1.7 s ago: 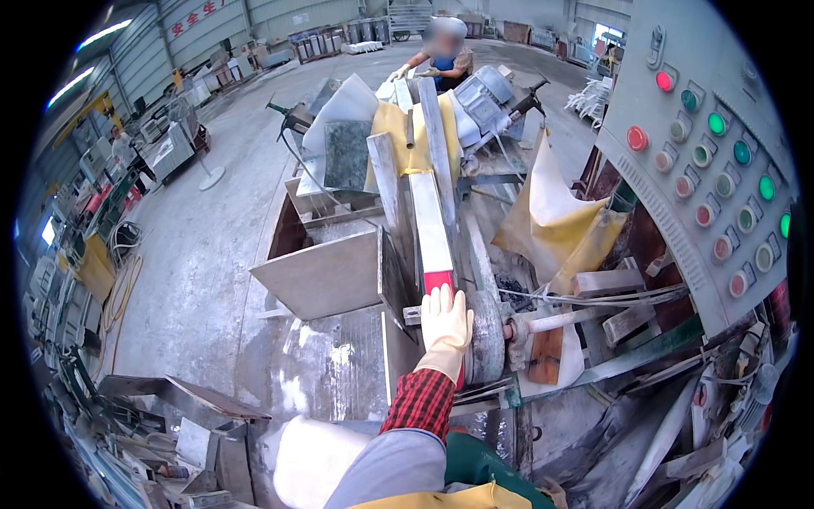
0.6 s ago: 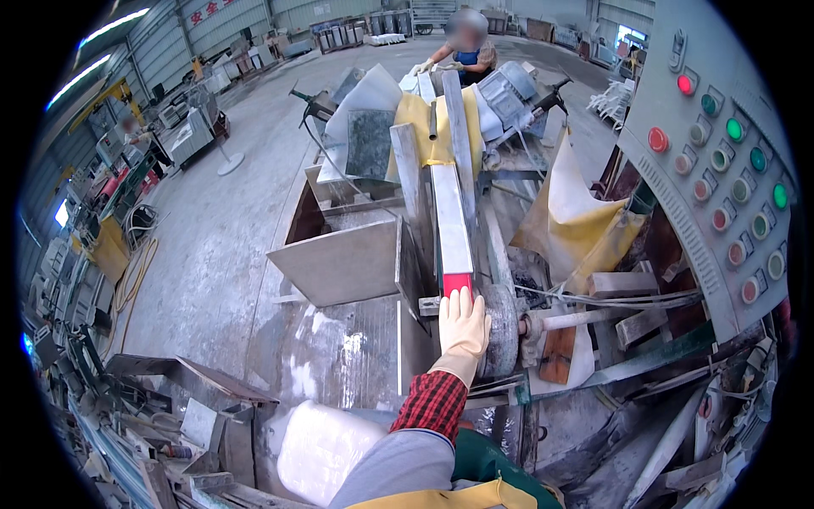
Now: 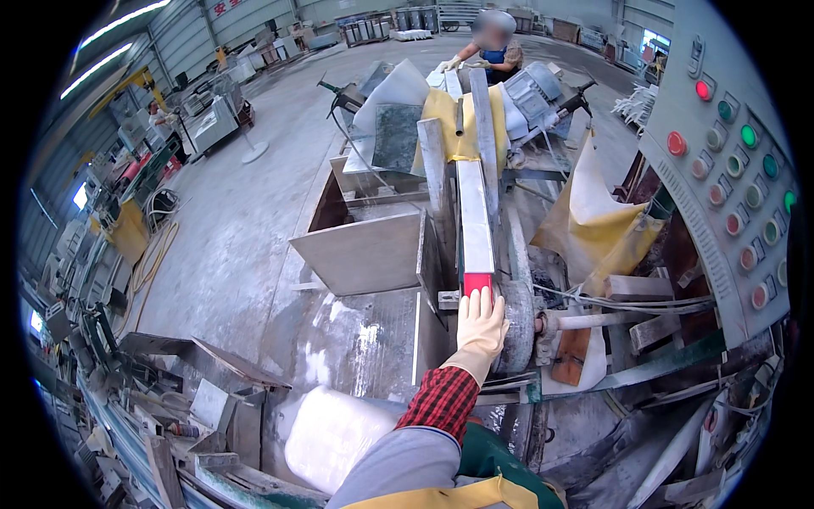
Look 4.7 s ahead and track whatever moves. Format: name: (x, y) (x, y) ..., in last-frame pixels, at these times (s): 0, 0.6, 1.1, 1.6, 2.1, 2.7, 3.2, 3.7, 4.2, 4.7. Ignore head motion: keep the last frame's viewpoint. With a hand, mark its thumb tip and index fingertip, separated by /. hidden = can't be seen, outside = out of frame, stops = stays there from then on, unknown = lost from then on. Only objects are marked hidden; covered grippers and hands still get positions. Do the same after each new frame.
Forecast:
small white marble tile: (477, 252) (477, 252) (477, 252) (480, 258) (567, 362) outside outside outside outside outside
right hand: (536, 482)/(542, 474) (535, 481)/(538, 473) (537, 489)/(540, 482) (512, 505)/(519, 499) (564, 458)/(569, 446) outside outside outside outside (527, 494)/(534, 487)

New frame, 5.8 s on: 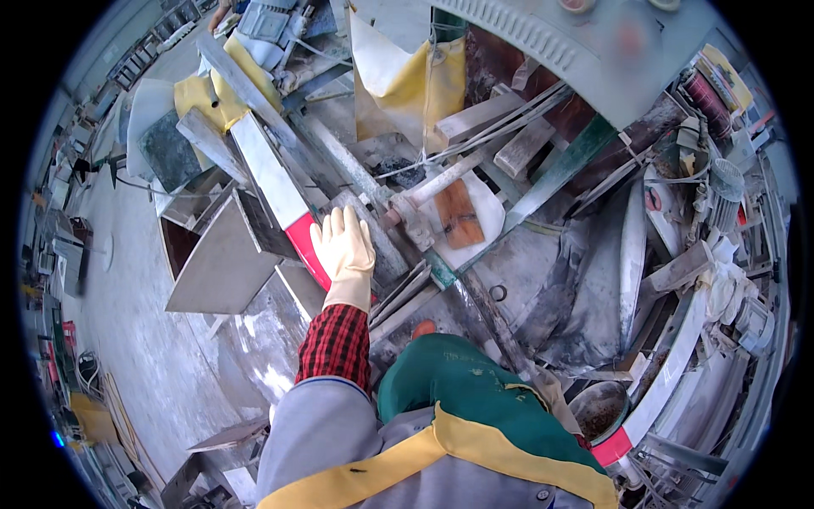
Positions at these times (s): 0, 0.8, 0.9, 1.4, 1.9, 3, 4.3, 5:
small white marble tile: (287, 206) (289, 203) (303, 218) (511, 285) (645, 406) (625, 436) (632, 422) (632, 422)
left hand: (365, 223)/(349, 209) (315, 216)/(294, 203) (325, 226)/(305, 216) (467, 284)/(474, 244) (490, 283)/(511, 259) (328, 229)/(327, 213) (308, 198)/(292, 186) (297, 196)/(279, 188)
right hand: (533, 378)/(534, 365) (523, 385)/(524, 375) (516, 381)/(518, 368) (518, 326)/(517, 305) (612, 392)/(630, 400) (611, 426)/(611, 446) (580, 415)/(589, 410) (527, 364)/(530, 352)

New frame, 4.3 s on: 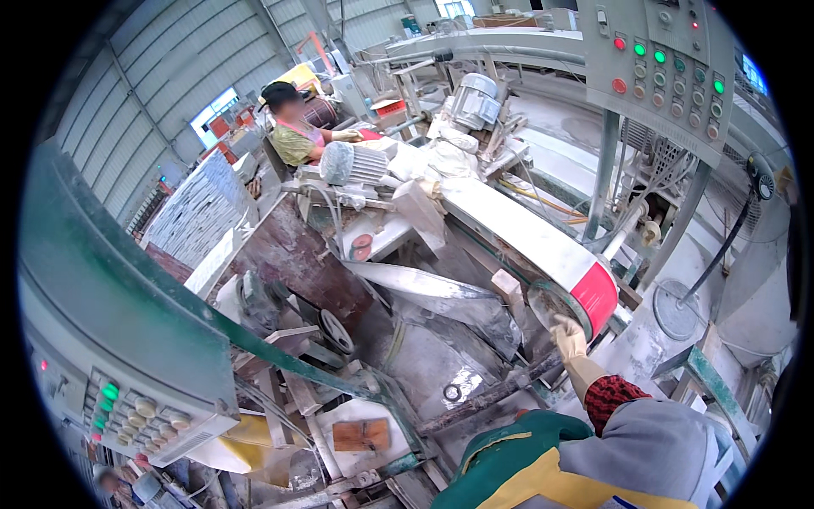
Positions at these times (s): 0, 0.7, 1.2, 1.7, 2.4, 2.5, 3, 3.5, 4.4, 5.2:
small white marble tile: hidden hidden hidden (379, 458) (593, 286) (590, 281) (586, 276) (574, 266) stops
left hand: outside outside outside (394, 461)/(359, 459) (354, 457)/(329, 452) (324, 506)/(296, 498) outside outside outside outside
right hand: (558, 328)/(554, 317) (505, 386)/(496, 381) (503, 402)/(498, 393) (452, 400)/(441, 398) (594, 298)/(607, 275) (591, 292)/(600, 272) (584, 282)/(597, 276) (531, 352)/(525, 338) (497, 401)/(489, 392) (498, 402)/(490, 394)

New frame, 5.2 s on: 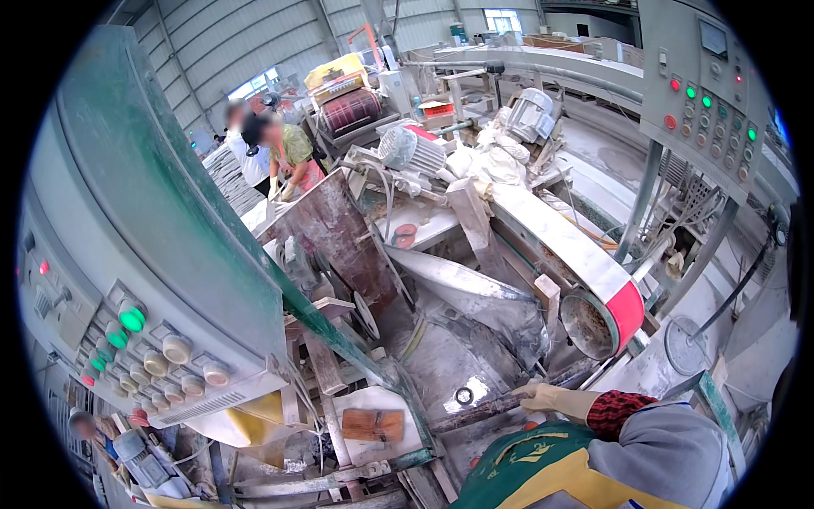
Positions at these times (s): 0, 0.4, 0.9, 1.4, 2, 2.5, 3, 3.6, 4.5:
small white marble tile: hidden hidden hidden (381, 449) (611, 306) (613, 294) (615, 295) (612, 288) (612, 288)
left hand: outside outside outside (416, 439)/(376, 429) (479, 416)/(462, 399) (473, 415)/(457, 409) (454, 415)/(441, 410) outside outside
right hand: (522, 404)/(513, 396) (518, 409)/(509, 399) (516, 413)/(504, 405) (483, 399)/(469, 393) (607, 312)/(630, 300) (612, 301)/(632, 299) (608, 308)/(626, 299) (532, 388)/(523, 380) (539, 397)/(528, 389)

